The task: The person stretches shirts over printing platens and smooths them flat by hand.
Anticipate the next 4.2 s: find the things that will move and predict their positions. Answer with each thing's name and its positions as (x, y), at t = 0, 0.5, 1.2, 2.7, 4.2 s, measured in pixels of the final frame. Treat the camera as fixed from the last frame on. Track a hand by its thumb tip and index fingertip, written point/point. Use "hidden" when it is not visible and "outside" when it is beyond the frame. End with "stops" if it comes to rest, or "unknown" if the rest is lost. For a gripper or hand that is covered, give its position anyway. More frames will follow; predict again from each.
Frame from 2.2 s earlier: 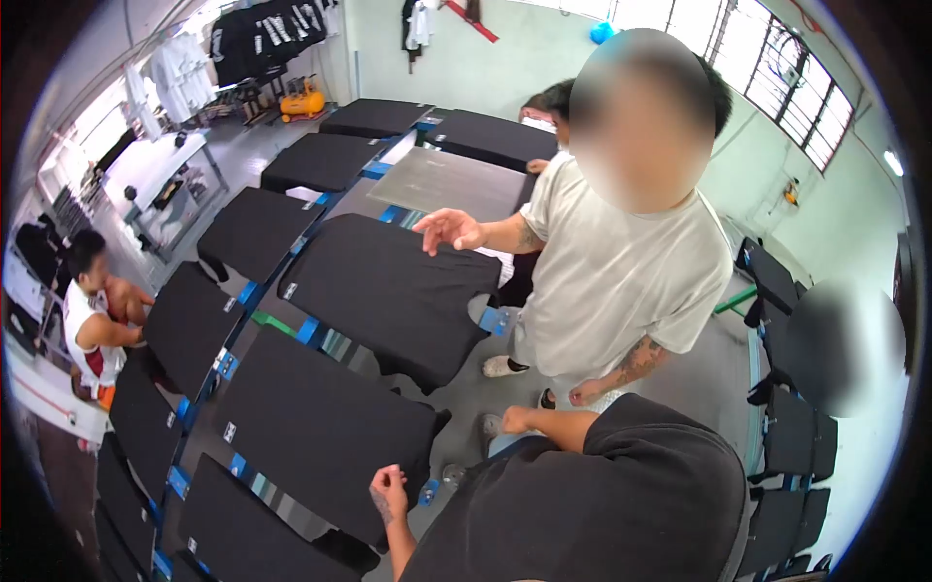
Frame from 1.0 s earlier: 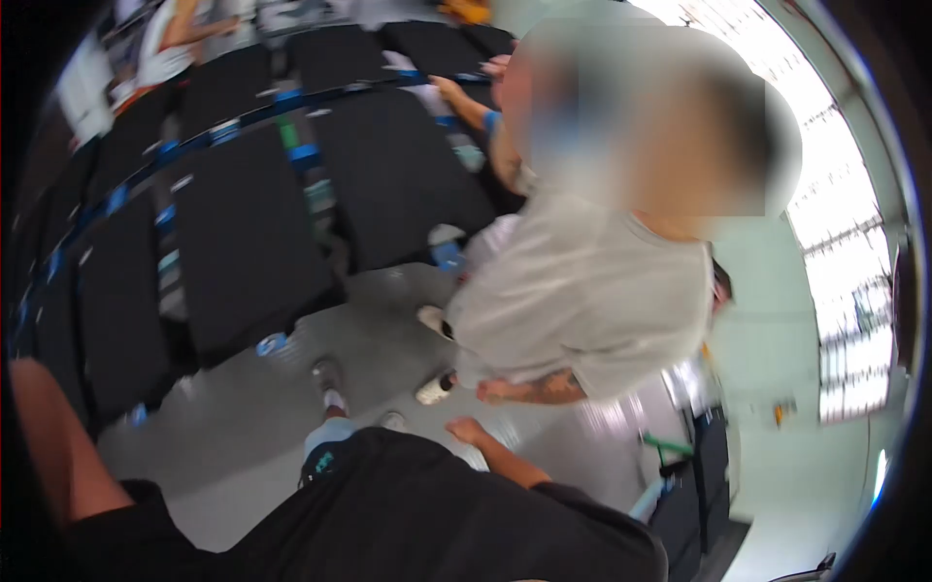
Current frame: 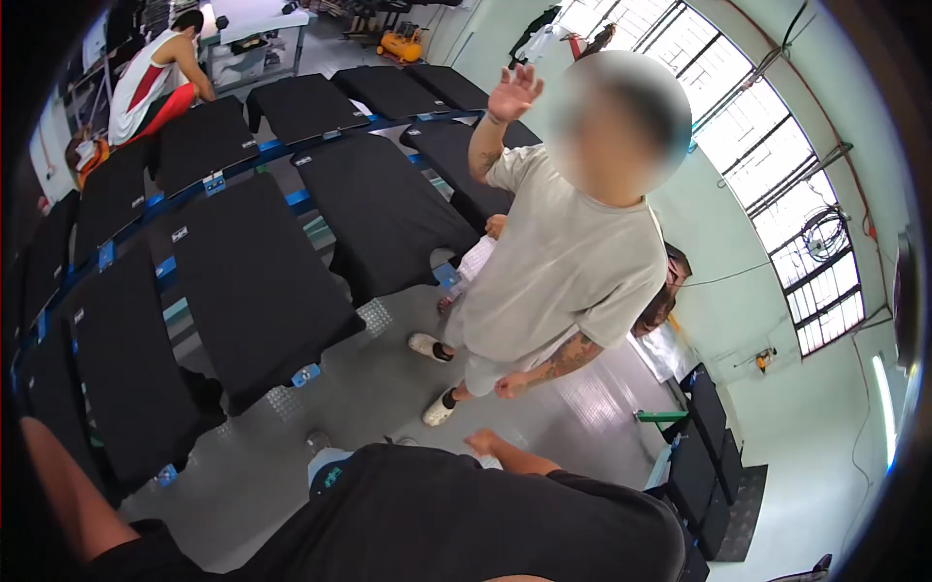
right hand: (464, 442)/(468, 445) (379, 426)/(384, 427) (419, 444)/(422, 448) (384, 371)/(387, 376) (483, 257)/(483, 262)

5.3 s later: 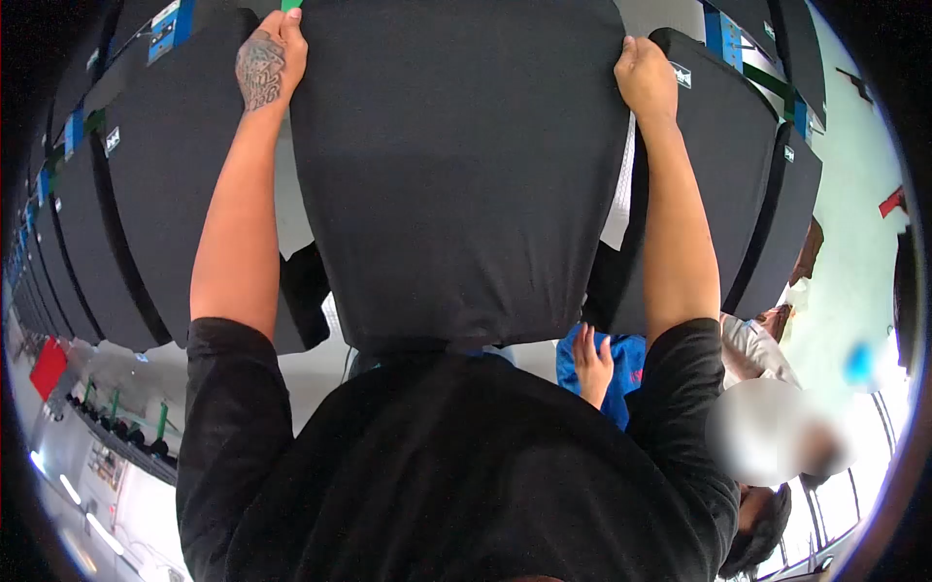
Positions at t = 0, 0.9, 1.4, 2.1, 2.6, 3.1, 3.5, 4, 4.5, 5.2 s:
black T-shirt with small white label: (459, 167) (464, 137) (486, 142) (468, 196) (468, 196) (468, 196) (468, 196) (473, 216) (467, 243) (457, 287)
left hand: (299, 12)/(292, 26) outside outside/(280, 11) (426, 411)/(414, 398) (412, 422)/(410, 416) (346, 388)/(353, 387) (354, 341)/(373, 335) (345, 331)/(356, 335) (336, 337)/(340, 339) (336, 372)/(344, 369)
right hand: (628, 43)/(633, 55) outside/(620, 8) (669, 36)/(678, 39) (543, 371)/(558, 353) (543, 450)/(574, 423) (492, 377)/(504, 357) (588, 322)/(558, 323) (573, 322)/(562, 323) (589, 320)/(585, 328) (581, 351)/(576, 357)

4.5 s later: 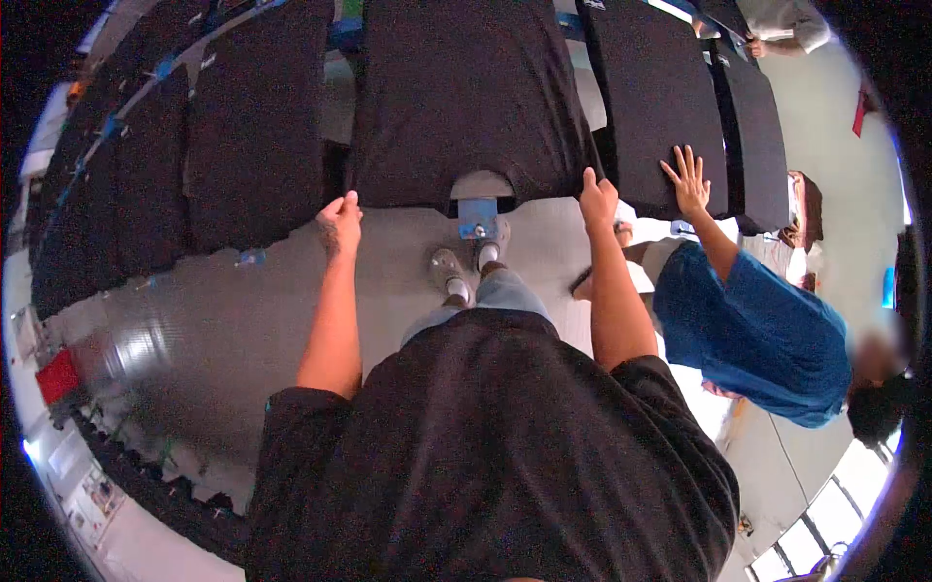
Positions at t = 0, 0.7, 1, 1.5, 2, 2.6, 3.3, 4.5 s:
black T-shirt with small white label: (466, 95) (460, 116) (464, 121) (465, 131) (461, 96) (467, 97) (462, 97) (461, 71)
left hand: (352, 192)/(354, 208) (344, 227)/(352, 236) (346, 235)/(353, 241) (351, 239)/(357, 245) (359, 188)/(350, 186) (370, 173)/(377, 175) (366, 166)/(364, 173) outside
right hand: (587, 168)/(590, 190) (591, 204)/(592, 227) (593, 207)/(594, 231) (586, 215)/(584, 236) (583, 177)/(586, 180) (572, 151)/(560, 152) (575, 150)/(577, 156) outside

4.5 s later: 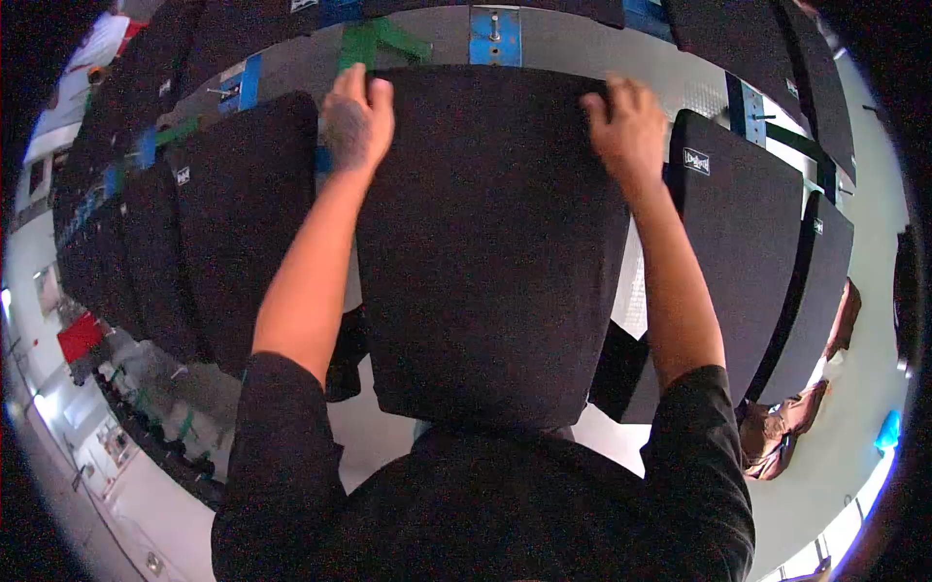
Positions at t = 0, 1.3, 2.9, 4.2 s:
black T-shirt with small white label: (488, 240) (499, 313) stops
left hand: (387, 83)/(357, 65) (528, 477)/(525, 459) (406, 506)/(405, 499) (684, 507)/(684, 495)
right hand: (591, 99)/(613, 80) (553, 453)/(558, 435) (527, 444)/(527, 430) (686, 498)/(688, 494)

